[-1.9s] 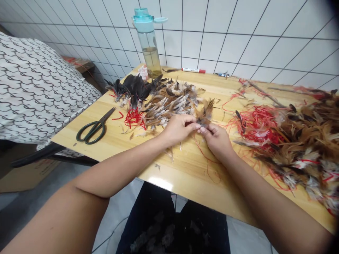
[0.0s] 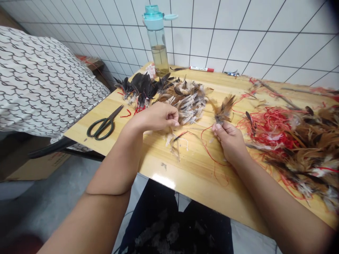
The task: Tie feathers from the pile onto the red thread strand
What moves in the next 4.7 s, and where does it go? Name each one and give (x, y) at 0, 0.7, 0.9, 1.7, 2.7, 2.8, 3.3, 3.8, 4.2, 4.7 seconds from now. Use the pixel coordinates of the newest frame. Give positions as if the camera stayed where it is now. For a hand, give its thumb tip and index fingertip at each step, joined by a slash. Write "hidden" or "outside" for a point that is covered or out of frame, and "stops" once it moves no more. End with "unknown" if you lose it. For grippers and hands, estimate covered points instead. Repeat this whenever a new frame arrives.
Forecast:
brown feather bundle on red thread: (222, 112) (221, 113) (220, 115) (219, 114) (217, 114) (218, 113) (219, 114) (218, 115) (217, 116) (223, 114)
left hand: (177, 122)/(175, 123) (167, 134)/(165, 136) (191, 117)/(184, 118) (213, 125)/(209, 126) (177, 131)/(176, 134) (186, 121)/(182, 123) (211, 118)/(204, 118) (208, 121)/(204, 118) (208, 124)/(207, 122) (200, 123)/(198, 124)
right hand: (214, 124)/(214, 131) (214, 125)/(212, 131) (213, 127)/(209, 132) (211, 128)/(207, 132) (213, 127)/(210, 132) (213, 126)/(210, 132) (213, 125)/(210, 131) (212, 126)/(208, 131) (207, 129)/(206, 133) (214, 125)/(213, 128)

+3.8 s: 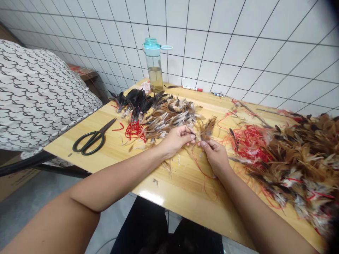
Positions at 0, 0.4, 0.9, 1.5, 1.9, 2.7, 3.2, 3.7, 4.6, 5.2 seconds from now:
left hand: (197, 137)/(194, 134) (197, 140)/(197, 138) (190, 138)/(189, 139) (190, 139)/(187, 140) (199, 143)/(196, 143) (190, 141)/(190, 141) (189, 136)/(190, 139) (196, 142)/(192, 142) (171, 143)/(174, 144) (170, 142)/(171, 147)

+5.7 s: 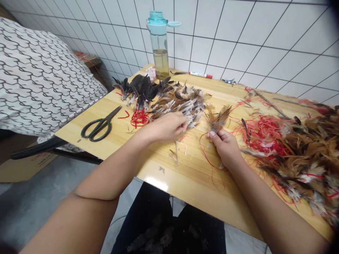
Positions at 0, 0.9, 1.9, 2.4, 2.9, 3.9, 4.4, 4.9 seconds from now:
left hand: (182, 128)/(182, 132) (207, 134)/(203, 132) (177, 141)/(178, 142) (178, 156)/(180, 161) (200, 130)/(203, 132) (207, 131)/(202, 133) (173, 137)/(176, 138) (181, 126)/(183, 130)

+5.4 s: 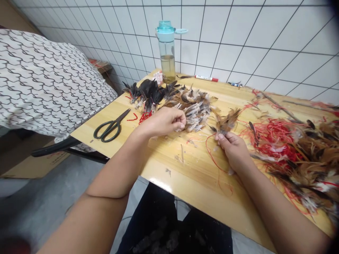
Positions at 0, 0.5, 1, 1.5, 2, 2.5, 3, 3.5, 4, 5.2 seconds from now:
brown feather bundle on red thread: (225, 123) (225, 123) (223, 124) (222, 125) (221, 125) (220, 125) (219, 125) (221, 125) (228, 123) (217, 127)
left hand: (181, 126)/(183, 126) (191, 140)/(193, 144) (195, 133)/(196, 136) (200, 134)/(204, 134) (198, 133)/(205, 133) (209, 131)/(206, 128) (207, 133)/(209, 129) (212, 134)/(214, 125) (208, 132)/(207, 131) (211, 135)/(207, 138)
right hand: (216, 135)/(216, 139) (216, 134)/(216, 139) (215, 135)/(214, 141) (215, 136)/(213, 141) (214, 136)/(213, 141) (214, 136)/(212, 141) (211, 137)/(209, 143) (212, 137)/(210, 141) (218, 133)/(219, 140) (211, 138)/(209, 143)

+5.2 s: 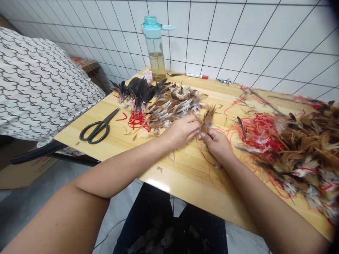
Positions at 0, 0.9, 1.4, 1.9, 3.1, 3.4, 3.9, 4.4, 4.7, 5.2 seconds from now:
brown feather bundle on red thread: (206, 122) (208, 121) (208, 124) (200, 116) (210, 117) (207, 107) (206, 110) (207, 110) (206, 110) (211, 108)
small black feather: hidden hidden hidden hidden hidden hidden hidden hidden (124, 79) (203, 110)
right hand: (201, 134)/(199, 139) (204, 132)/(203, 138) (206, 140)/(201, 139) (200, 133)/(196, 136) (199, 132)/(204, 133) (198, 123)/(204, 126) (199, 123)/(202, 128) (200, 125)/(203, 129) (202, 125)/(199, 125) (204, 124)/(204, 129)

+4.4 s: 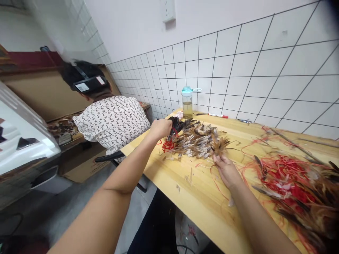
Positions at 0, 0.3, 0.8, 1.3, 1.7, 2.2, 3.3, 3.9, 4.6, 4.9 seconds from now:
brown feather bundle on red thread: (219, 146) (217, 146) (221, 145) (229, 144) (220, 145) (223, 144) (217, 146) (210, 155) (217, 145) (217, 146)
short red string: hidden hidden hidden (199, 143) (207, 147) (210, 147) hidden hidden (214, 155) (215, 155)
small black feather: hidden (167, 123) (214, 146) (225, 145) (216, 149) hidden (220, 149) (218, 149) (216, 147) (215, 148)
left hand: (170, 124)/(170, 126) (165, 122)/(165, 124) (210, 142)/(211, 144) (199, 140)/(198, 141) (206, 146)/(206, 148) (203, 144)/(203, 146) (209, 156)/(208, 158) (208, 154)/(208, 158) (210, 155)/(211, 158) (212, 158)/(213, 161)
right hand: (213, 157)/(217, 161) (213, 156)/(212, 157) (214, 156)/(216, 161) (221, 152)/(223, 156) (213, 156)/(216, 161) (216, 152)/(219, 157) (216, 153)/(217, 161) (213, 163)/(210, 165) (212, 155)/(217, 159) (210, 157)/(217, 160)

